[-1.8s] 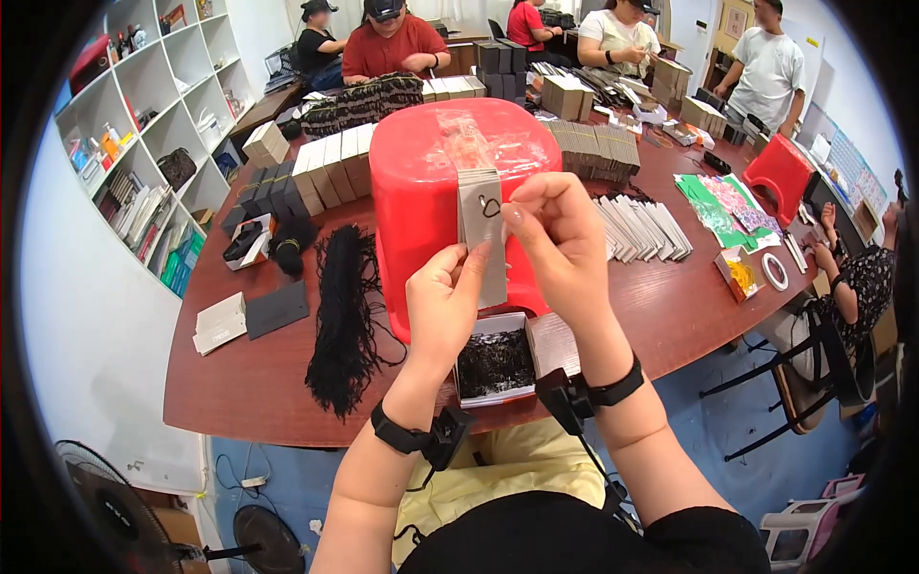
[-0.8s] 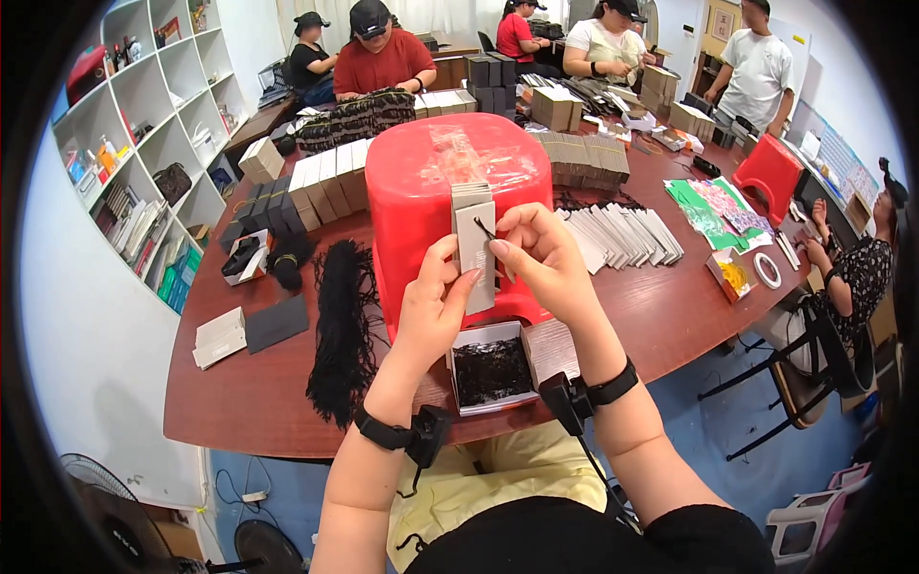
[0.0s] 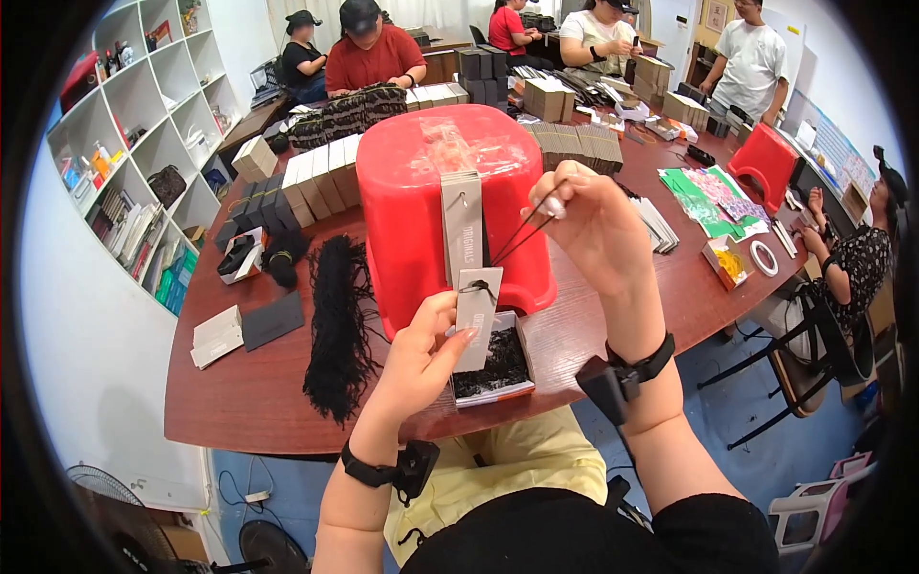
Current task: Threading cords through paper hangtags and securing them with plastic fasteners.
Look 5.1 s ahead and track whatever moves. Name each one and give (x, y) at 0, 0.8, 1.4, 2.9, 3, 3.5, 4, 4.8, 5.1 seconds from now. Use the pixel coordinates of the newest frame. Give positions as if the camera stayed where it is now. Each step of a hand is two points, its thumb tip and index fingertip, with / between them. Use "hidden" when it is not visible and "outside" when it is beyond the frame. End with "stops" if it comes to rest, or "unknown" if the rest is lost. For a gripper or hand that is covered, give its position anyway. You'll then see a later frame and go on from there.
grey paper hangtag: (475, 319) (490, 385) (505, 422) (483, 354) (498, 348) (571, 196) (581, 236) stops
black cord: (520, 237) (543, 289) (546, 301) (470, 286) (483, 281) hidden hidden hidden hidden
black cord: hidden hidden hidden hidden hidden hidden (386, 352) (443, 390) (471, 427)
left hand: (468, 331)/(465, 296) (481, 396)/(484, 364) (492, 430)/(508, 392) (487, 356)/(480, 328) (497, 348)/(488, 321) (429, 383)/(423, 351) (371, 366)/(369, 351) (492, 439)/(489, 436) (460, 416)/(456, 379)
right hand: (558, 180)/(563, 200) (589, 232)/(593, 234) (563, 323)/(560, 249) (540, 372)/(533, 356) (522, 402)/(523, 402) (594, 221)/(598, 228) (597, 250)/(609, 242) (487, 406)/(474, 425) (488, 401)/(482, 416)

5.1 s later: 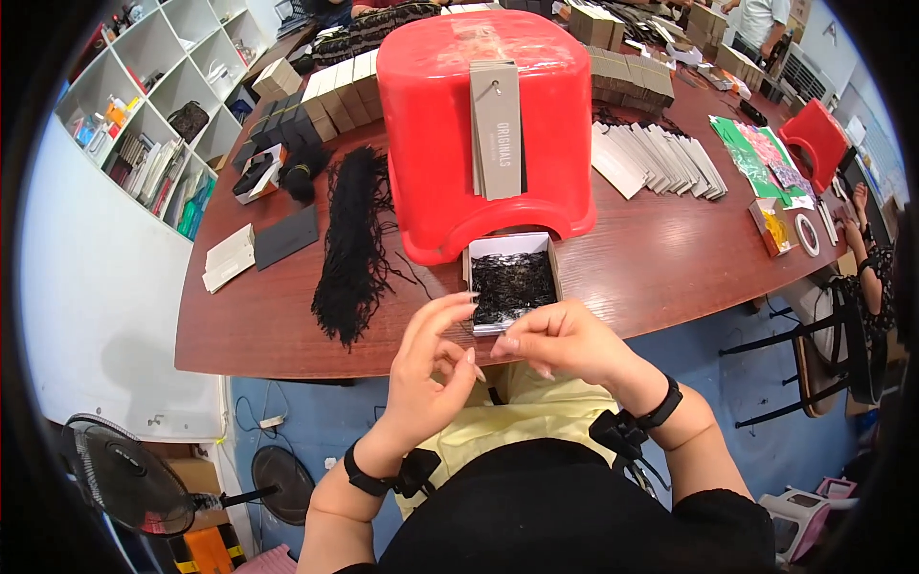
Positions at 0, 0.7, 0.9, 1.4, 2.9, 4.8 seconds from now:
black cord: (485, 367) (451, 311) (448, 316) (430, 300) (508, 279) (517, 332)
small black fastener: hidden hidden hidden hidden (519, 275) (504, 315)
left hand: (474, 354)/(473, 310) (509, 355)/(509, 319) (503, 355)/(502, 333) (465, 314)/(466, 306) (500, 288)/(500, 278) (490, 317)/(511, 312)
right hand: (507, 340)/(498, 355) (513, 343)/(514, 336) (501, 345)/(509, 342) (505, 289)/(505, 282) (532, 279)/(532, 246) (536, 373)/(528, 356)

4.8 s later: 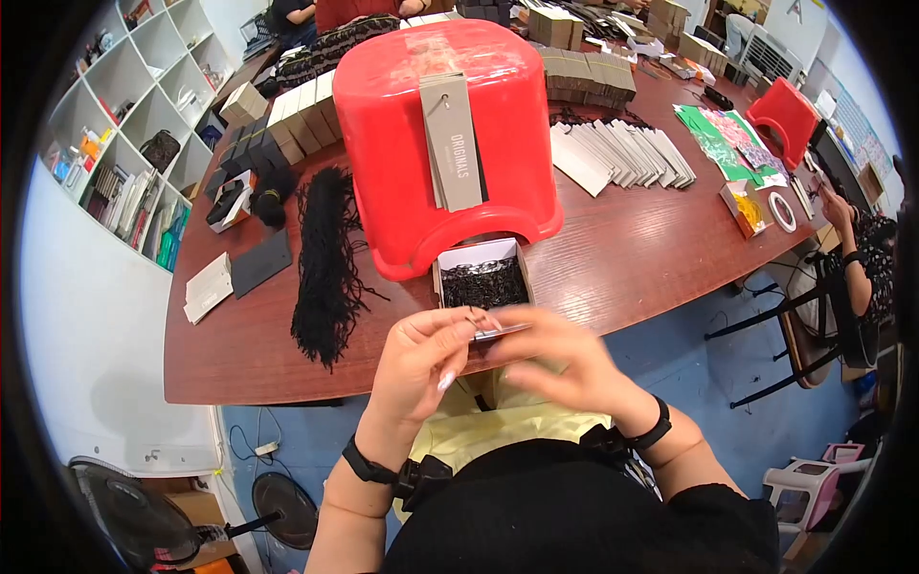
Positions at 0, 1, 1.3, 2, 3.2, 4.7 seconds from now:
black cord: (488, 333) (500, 327) (488, 317) (495, 319) (509, 340) (499, 317)
left hand: (459, 321)/(480, 313) (492, 336)/(500, 326) (473, 330)/(480, 318) (505, 341)/(500, 295) (499, 347)/(510, 336) (476, 319)/(482, 304)
right hand: (512, 371)/(502, 355) (515, 333)/(507, 322) (513, 300)/(505, 308) (516, 330)/(505, 329) (514, 309)/(496, 320) (506, 318)/(495, 294)

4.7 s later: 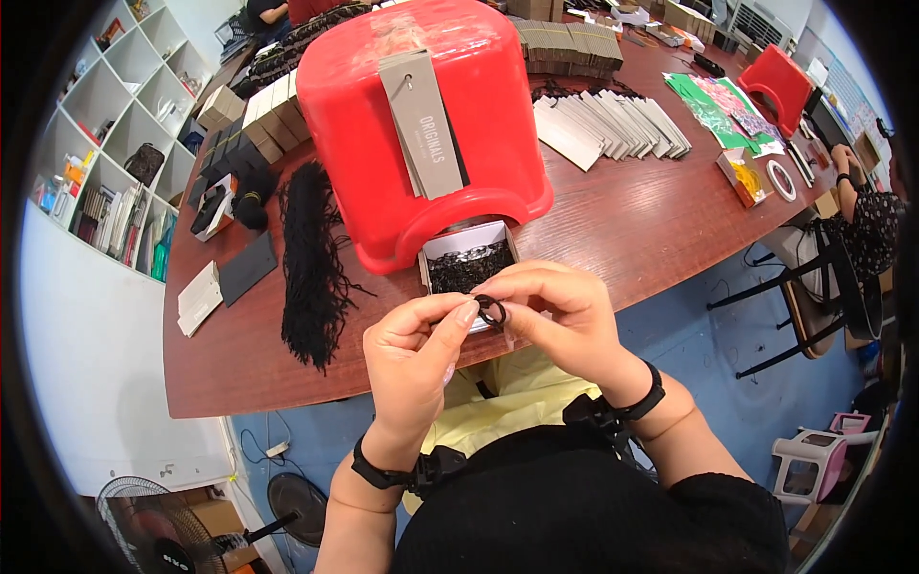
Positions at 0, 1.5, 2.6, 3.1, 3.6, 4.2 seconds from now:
black cord: (490, 310) (491, 306) (540, 302) (559, 263) (532, 357) (468, 290)
left hand: (465, 314)/(470, 298) (469, 349)/(483, 313) (518, 334)/(529, 310) (474, 350)/(477, 359) (534, 458)/(512, 447) (463, 298)/(477, 286)
right hand: (497, 311)/(483, 286) (521, 274)/(525, 267) (570, 275)/(566, 270) (584, 245)/(590, 242) (553, 287)/(558, 287) (498, 309)/(467, 308)

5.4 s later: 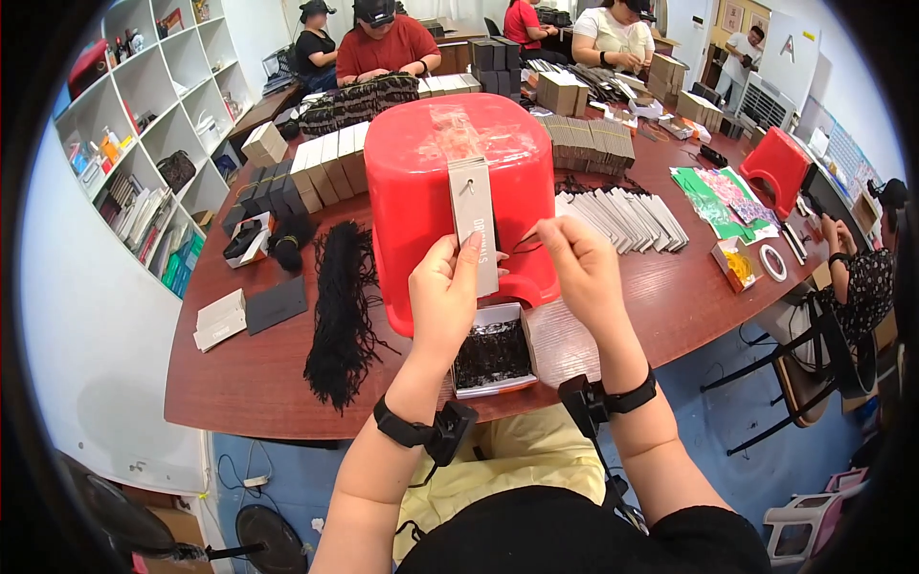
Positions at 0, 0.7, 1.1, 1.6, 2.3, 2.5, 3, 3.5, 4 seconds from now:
grey paper hangtag: (475, 230) (472, 235) (484, 268) (476, 334) (487, 383) (488, 384) (496, 337) (674, 181) (577, 226)
black cord: (526, 244) (486, 199) (516, 248) (537, 225) (554, 275) (555, 304) (475, 268) hidden hidden
left hand: (476, 236)/(487, 238) (476, 254)/(467, 220) (468, 288)/(470, 260) (468, 349)/(473, 308) (473, 401)/(479, 367) (467, 404)/(471, 378) (492, 345)/(490, 322) (472, 373)/(460, 337) (446, 379)/(445, 356)
right hand: (541, 227)/(532, 238) (513, 195)/(499, 208) (487, 194)/(478, 206) (625, 188)/(617, 202) (607, 217)/(609, 207) (630, 266)/(654, 268) (556, 338)/(557, 309) (666, 203)/(654, 211) (577, 226)/(593, 234)

